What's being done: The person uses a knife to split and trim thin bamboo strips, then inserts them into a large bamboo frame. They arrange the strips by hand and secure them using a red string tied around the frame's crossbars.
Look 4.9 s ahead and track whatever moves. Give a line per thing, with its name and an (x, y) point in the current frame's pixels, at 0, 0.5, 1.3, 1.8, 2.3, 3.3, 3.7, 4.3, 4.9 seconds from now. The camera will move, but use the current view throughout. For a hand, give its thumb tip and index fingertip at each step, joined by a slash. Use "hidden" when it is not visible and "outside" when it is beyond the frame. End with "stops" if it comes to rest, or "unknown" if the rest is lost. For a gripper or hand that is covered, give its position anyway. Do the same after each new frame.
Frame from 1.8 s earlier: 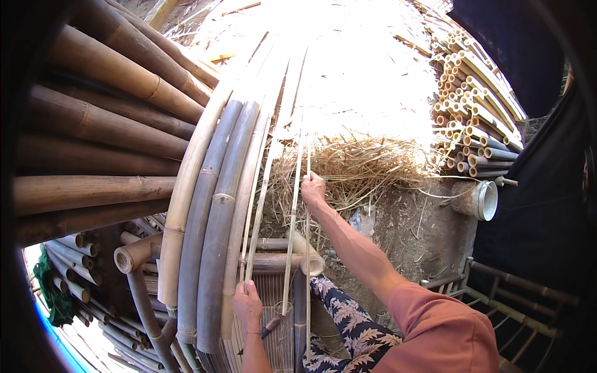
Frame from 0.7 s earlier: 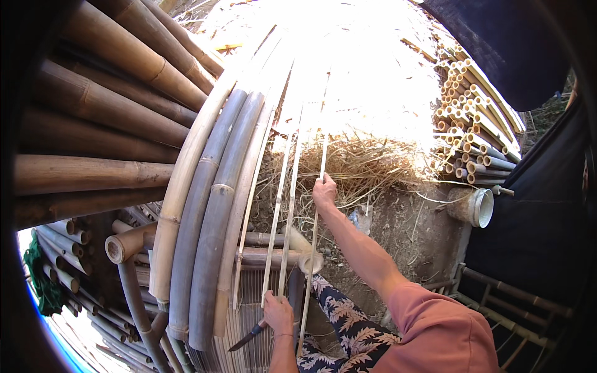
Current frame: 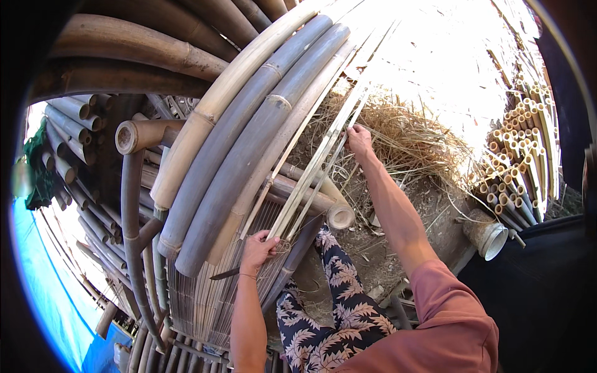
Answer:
thin pale bamboo strip: (326, 173) (315, 163) hidden hidden hidden (317, 157) (317, 157) (317, 157) hidden
thin pale bamboo strip: (313, 165) (306, 159) hidden hidden hidden (308, 151) (308, 151) (308, 151) hidden
thin pale bamboo strip: (318, 168) (311, 161) hidden hidden hidden (312, 154) (312, 154) (312, 154) hidden
long dark bamboo slat: hidden hidden hidden (166, 251) (157, 270) (287, 285) (295, 260) (280, 278) (263, 306)
left hand: (277, 238)/(275, 235) (257, 227)/(263, 221) (205, 288)/(202, 288) (174, 262)/(173, 261) (162, 296)/(161, 294) (322, 250)/(323, 245) (256, 271)/(256, 260) (251, 331)/(254, 331) (272, 335)/(277, 335)
right hand: (346, 126)/(343, 127) (335, 129)/(337, 125) (353, 291)/(347, 280) (184, 253)/(173, 241) (154, 275)/(151, 259) (272, 311)/(263, 305) (333, 182)/(327, 184) (301, 193)/(298, 188) (306, 204)/(310, 199)

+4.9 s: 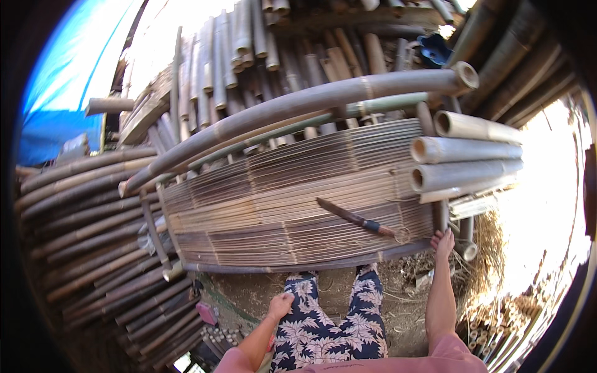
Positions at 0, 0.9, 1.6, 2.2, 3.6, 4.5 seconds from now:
large knife with wooden handle: (354, 218) (354, 218) (354, 218) (354, 218) (388, 259) (390, 218)
dark bamboo slat panel: (289, 168) (323, 146) (325, 144) (314, 151) stops
light tan bamboo slat panel: (294, 203) (294, 203) (294, 203) (330, 193) (331, 193) (335, 190)
left hand: (290, 295)/(289, 299) (303, 149)/(289, 144) (301, 172)/(291, 159) (303, 182)/(292, 165) (308, 199)/(299, 186) (306, 219)/(306, 203)
right hand: (446, 227)/(442, 227) (359, 121)/(378, 109) (373, 149)/(388, 133) (381, 168)/(397, 155) (385, 267)/(377, 265) (388, 212)/(382, 219)

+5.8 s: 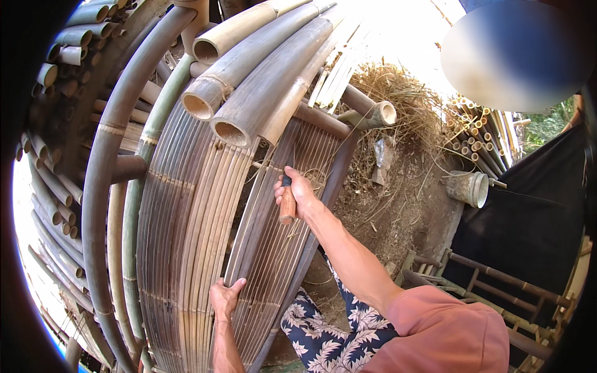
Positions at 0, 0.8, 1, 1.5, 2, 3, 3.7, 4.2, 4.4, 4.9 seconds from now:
large knife with wooden handle: (287, 177) (299, 169) (301, 176) (291, 190) (315, 203) (362, 197) (353, 186) (348, 162) (385, 154) (368, 221)
dark bamboo slat panel: (266, 247) (262, 245) (254, 253) (256, 251) (266, 251) (263, 246) (250, 266) stops
thin looped bamboo string: (317, 177) (317, 177) (317, 177) (317, 177) (317, 177) (317, 177) (381, 274) (346, 246) hidden hidden
left hand: (242, 281)/(228, 286) (237, 285)/(230, 290) (220, 290)/(218, 294) (234, 281)/(227, 286) (256, 275)/(242, 269) (284, 264)/(269, 252) (367, 288)/(367, 285) (444, 259)/(439, 251) (471, 263)/(470, 248) (325, 354)/(323, 350)
right hand: (291, 166)/(285, 177) (294, 162)/(290, 173) (297, 170)/(293, 182) (282, 195)/(289, 197) (321, 199)/(307, 208) (362, 190)/(353, 202) (341, 181)/(348, 198) (346, 157)/(345, 171) (389, 147)/(386, 163) (382, 231)/(387, 228)

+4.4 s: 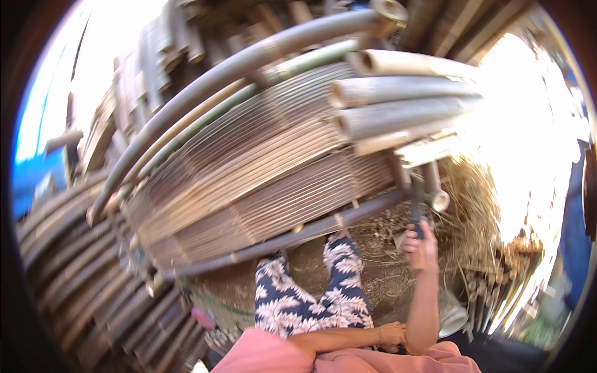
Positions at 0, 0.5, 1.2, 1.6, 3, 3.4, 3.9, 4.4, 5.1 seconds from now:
large knife with wooden handle: (417, 219) (368, 248) (208, 241) (191, 233) stops
dark bamboo slat panel: (238, 135) (238, 135) (238, 135) (238, 135) (235, 172) (227, 173) (235, 167) (233, 169) (240, 173)
left hand: (395, 347)/(405, 338) (249, 303)/(250, 301) (186, 302)/(187, 301) (158, 261)/(154, 258) (143, 203)/(135, 199) (144, 201)/(133, 195) (145, 201)/(132, 194) (132, 190)/(129, 184) (137, 190)/(135, 179)
right hand: (423, 218)/(412, 225) (369, 263)/(374, 265) (232, 251)/(227, 242) (192, 214)/(185, 204) (149, 191)/(154, 177) (146, 193)/(154, 181) (143, 193)/(150, 177) (144, 191)/(149, 178) (145, 190)/(140, 180)

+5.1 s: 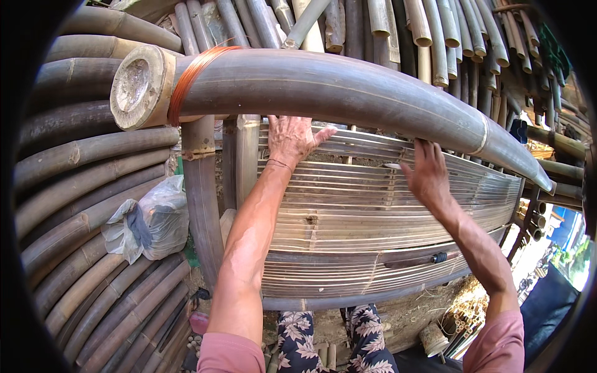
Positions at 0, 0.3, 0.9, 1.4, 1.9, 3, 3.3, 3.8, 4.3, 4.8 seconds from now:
dark bamboo slat panel: (373, 177) (373, 172) (370, 175) (369, 177) (368, 176) (386, 175) (358, 175) (378, 157) stops
light tan bamboo slat panel: (364, 231) (364, 231) (364, 231) (364, 231) (364, 231) (364, 231) (364, 231) (364, 231) (359, 223) (362, 207)
left hand: (335, 132)/(310, 99) (316, 137)/(298, 100) (284, 134)/(276, 106) (282, 135)/(275, 102) (278, 113)/(267, 96) (270, 139)/(267, 103) (323, 179)/(291, 148) (323, 155)/(305, 126) (315, 214)/(287, 196) (327, 202)/(293, 181)
right hand: (398, 163)/(408, 140) (340, 135)/(349, 131) (333, 134)/(345, 117) (364, 128)/(342, 113) (339, 129)/(348, 122) (324, 167)/(322, 132) (363, 186)/(377, 162) (356, 182)/(367, 156) (347, 220)/(359, 193) (378, 213)/(388, 188)

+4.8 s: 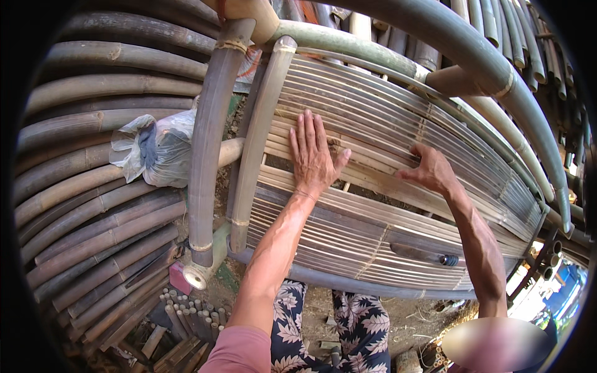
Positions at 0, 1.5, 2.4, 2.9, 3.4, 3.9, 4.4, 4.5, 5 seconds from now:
large knife with wooden handle: (427, 255) (427, 249) (345, 314) (336, 315) (391, 198) (390, 201) (388, 240) stops
dark bamboo slat panel: (401, 112) (401, 112) (401, 112) (401, 112) (401, 112) (401, 112) (401, 112) (410, 129) (410, 132)
light tan bamboo slat panel: (382, 168) (390, 182) stops
dark bamboo slat panel: (364, 241) (381, 244) (362, 234) (361, 239) (365, 236) (369, 242) stops
left hand: (347, 150)/(316, 117) (313, 178)/(292, 151) (269, 235)/(277, 242) (250, 232)/(261, 230) (275, 240)/(275, 237) (275, 249)/(269, 241) (315, 109)/(298, 75) (324, 100)/(306, 65) (341, 107)/(318, 69)
right hand: (398, 176)/(413, 154) (453, 262)/(457, 248) (347, 325)/(348, 330) (345, 339)/(360, 332) (409, 224)/(423, 211) (411, 219)/(417, 204) (420, 135)/(436, 117) (417, 117)/(435, 102) (426, 124)/(441, 124)

